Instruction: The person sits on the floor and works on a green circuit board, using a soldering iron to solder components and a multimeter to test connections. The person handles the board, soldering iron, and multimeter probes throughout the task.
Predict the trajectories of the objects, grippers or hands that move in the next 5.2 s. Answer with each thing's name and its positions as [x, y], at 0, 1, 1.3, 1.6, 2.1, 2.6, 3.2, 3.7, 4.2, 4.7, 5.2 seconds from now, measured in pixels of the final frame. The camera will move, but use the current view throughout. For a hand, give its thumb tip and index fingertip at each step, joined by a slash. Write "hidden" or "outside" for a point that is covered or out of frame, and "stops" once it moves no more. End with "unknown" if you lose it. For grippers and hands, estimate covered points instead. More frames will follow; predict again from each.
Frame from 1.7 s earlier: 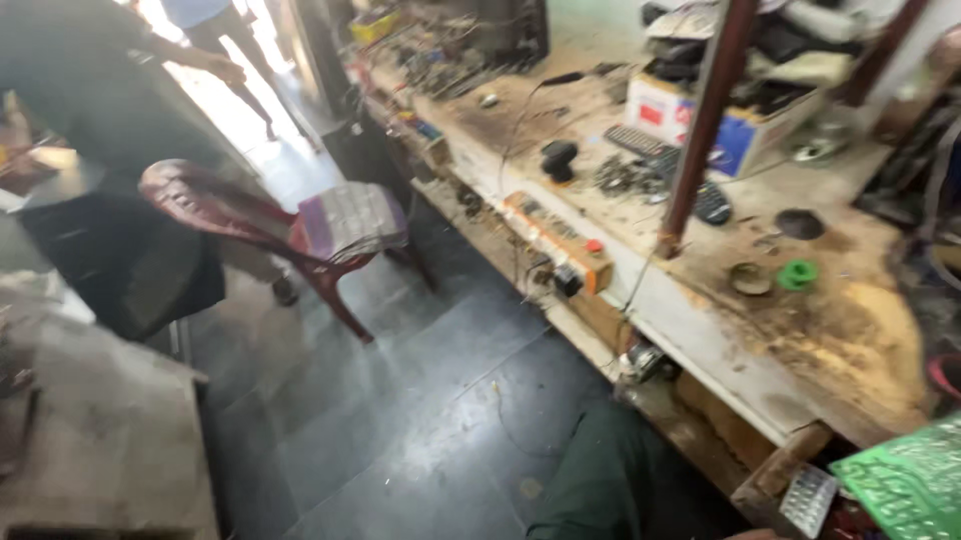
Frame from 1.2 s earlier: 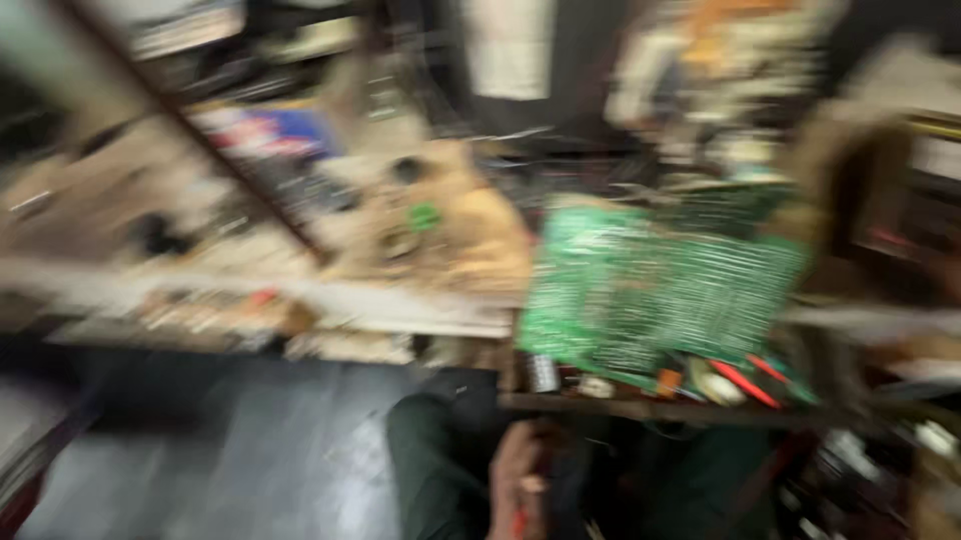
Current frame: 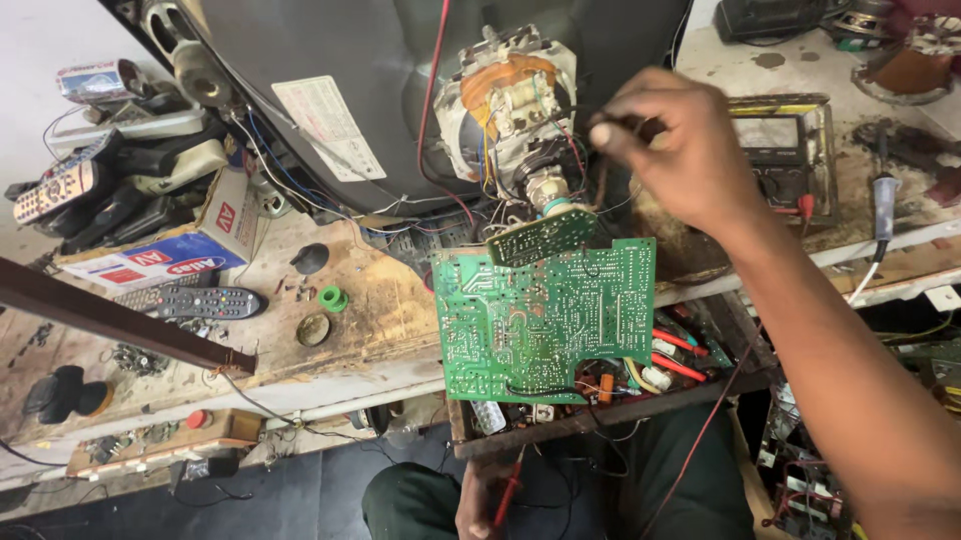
large green circuit board: [544, 316] [544, 316] [540, 333] [538, 330] [539, 301] [540, 296] [547, 298] [547, 296] [538, 292] stops
red multimeter probe: [508, 495] [485, 483] [521, 440] [518, 431] [497, 431] [515, 421] [527, 418] [517, 388] [521, 391] [514, 390] [513, 387]
black multimeter probe: hidden [476, 406] [515, 403] [513, 386] [479, 409] [512, 384] [613, 350] [653, 341] [594, 345] stops
left hand: [489, 518]/[511, 459] [506, 432]/[532, 412] [538, 409]/[537, 366] [535, 396]/[531, 353] [507, 409]/[516, 377] [526, 393]/[528, 366] [548, 393]/[538, 350] [532, 361]/[520, 330] [543, 366]/[535, 338] [541, 366]/[537, 341] [536, 361]/[534, 339]
right hand: [601, 132]/[606, 123] [682, 473]/[625, 395] [656, 339]/[656, 268] [642, 299]/[648, 299] [651, 266]/[646, 284] [660, 278]/[663, 270] [595, 365]/[589, 342] [640, 342]/[643, 308] [580, 345]/[577, 323] [577, 343]/[572, 327] [574, 345]/[569, 327]

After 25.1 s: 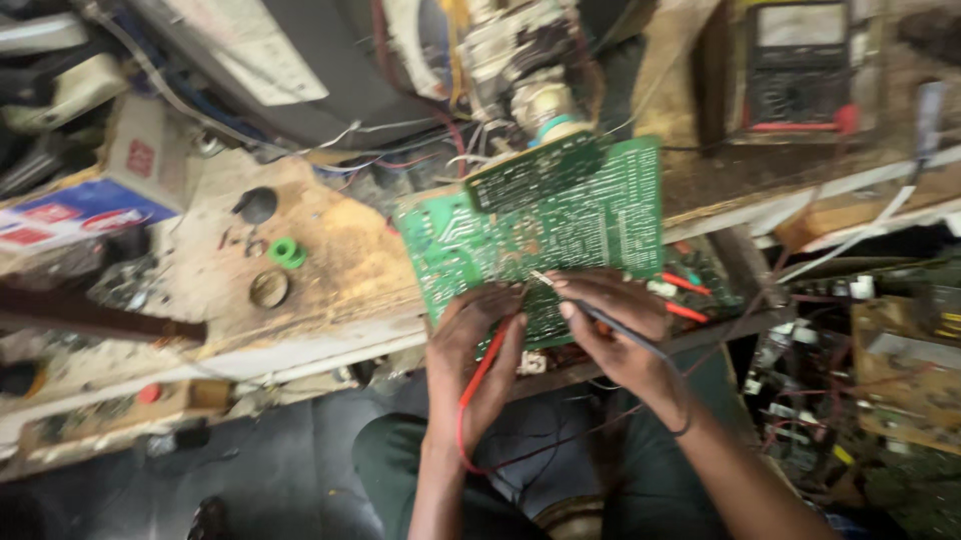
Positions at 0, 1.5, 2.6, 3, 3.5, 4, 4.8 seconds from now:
red multimeter probe: [488, 357] [409, 371] [403, 370] [406, 367] [414, 365] stops
black multimeter probe: [593, 312] [705, 318] [709, 305] [701, 305] [709, 303] [702, 302] [701, 302]
left hand: [518, 321]/[515, 300] [425, 323]/[425, 300] [411, 338]/[387, 314] [416, 337]/[398, 313] [422, 334]/[407, 312] stops
right hand: [567, 304]/[561, 284] [681, 281]/[692, 224] [683, 283]/[726, 229] [664, 278]/[715, 225] [669, 277]/[715, 222] [662, 274]/[712, 221] [656, 276]/[710, 224]

